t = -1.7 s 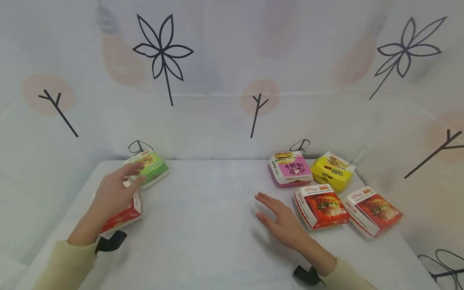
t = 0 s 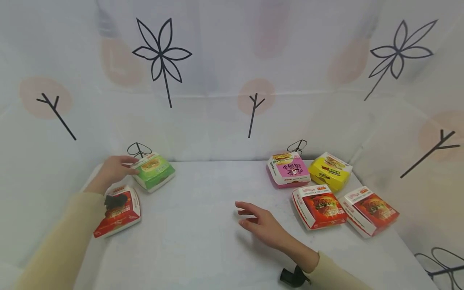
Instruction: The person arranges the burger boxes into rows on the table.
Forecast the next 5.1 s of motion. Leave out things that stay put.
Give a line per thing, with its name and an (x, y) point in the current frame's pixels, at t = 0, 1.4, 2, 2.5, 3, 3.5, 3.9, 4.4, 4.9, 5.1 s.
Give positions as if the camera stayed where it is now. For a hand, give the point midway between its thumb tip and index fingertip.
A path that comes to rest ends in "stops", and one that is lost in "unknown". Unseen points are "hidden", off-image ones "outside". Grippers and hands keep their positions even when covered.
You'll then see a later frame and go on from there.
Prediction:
green burger box: (154, 172) (193, 185) (202, 185) (205, 184) (206, 183) (206, 183) (205, 182) stops
left hand: (144, 167) (185, 177) (194, 176) (198, 174) (206, 176) (207, 177) (204, 176) stops
right hand: (243, 213) (235, 190) (225, 176) (220, 171) (219, 172) (220, 171) (220, 171) (221, 172) stops

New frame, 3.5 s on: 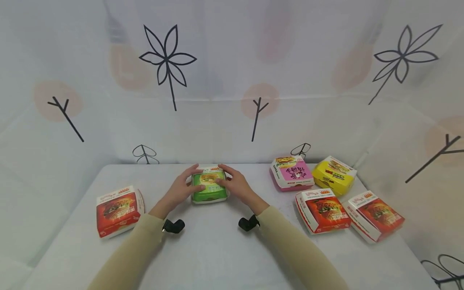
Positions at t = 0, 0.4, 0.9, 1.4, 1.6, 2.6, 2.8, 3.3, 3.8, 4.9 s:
left hand: (211, 179) (208, 178) (204, 176) (207, 178) (206, 178) (203, 176) (202, 176) (205, 176) (208, 180) (208, 181)
right hand: (223, 173) (223, 173) (224, 175) (224, 176) (225, 176) (234, 180) (235, 180) (235, 180) (235, 177) (229, 181)

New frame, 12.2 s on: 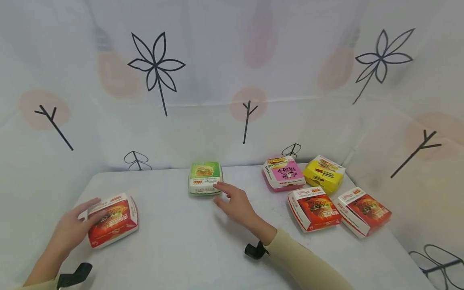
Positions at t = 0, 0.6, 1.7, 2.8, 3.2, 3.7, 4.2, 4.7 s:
red burger box: (112, 219) (128, 222) (183, 228) (206, 221) stops
left hand: (106, 204) (125, 209) (185, 213) (209, 206) (207, 210) (204, 223) (199, 219) (203, 214)
right hand: (219, 194) (215, 202) (215, 207) (219, 205) (220, 205) (221, 205) (226, 208) (224, 211)

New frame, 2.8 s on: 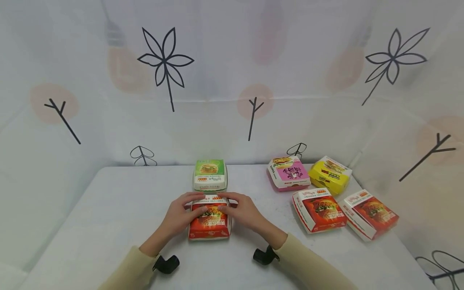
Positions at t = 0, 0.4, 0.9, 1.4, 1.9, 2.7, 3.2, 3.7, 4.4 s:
left hand: (213, 204) (211, 207) (207, 219) (203, 216) (207, 211) (213, 207) (214, 208) (217, 223) (214, 224)
right hand: (223, 202) (224, 202) (225, 202) (230, 206) (228, 209) (224, 202) (221, 205) (222, 206) (224, 211)

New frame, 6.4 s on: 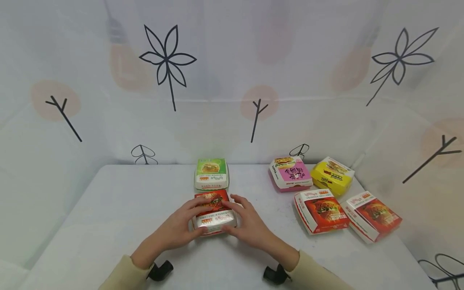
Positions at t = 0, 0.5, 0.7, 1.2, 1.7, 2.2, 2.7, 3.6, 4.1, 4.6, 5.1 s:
right hand: (227, 216) (227, 214) (226, 214) (225, 213) (225, 212) (232, 210) (255, 195) (305, 159) (309, 159) (309, 159) (305, 165)

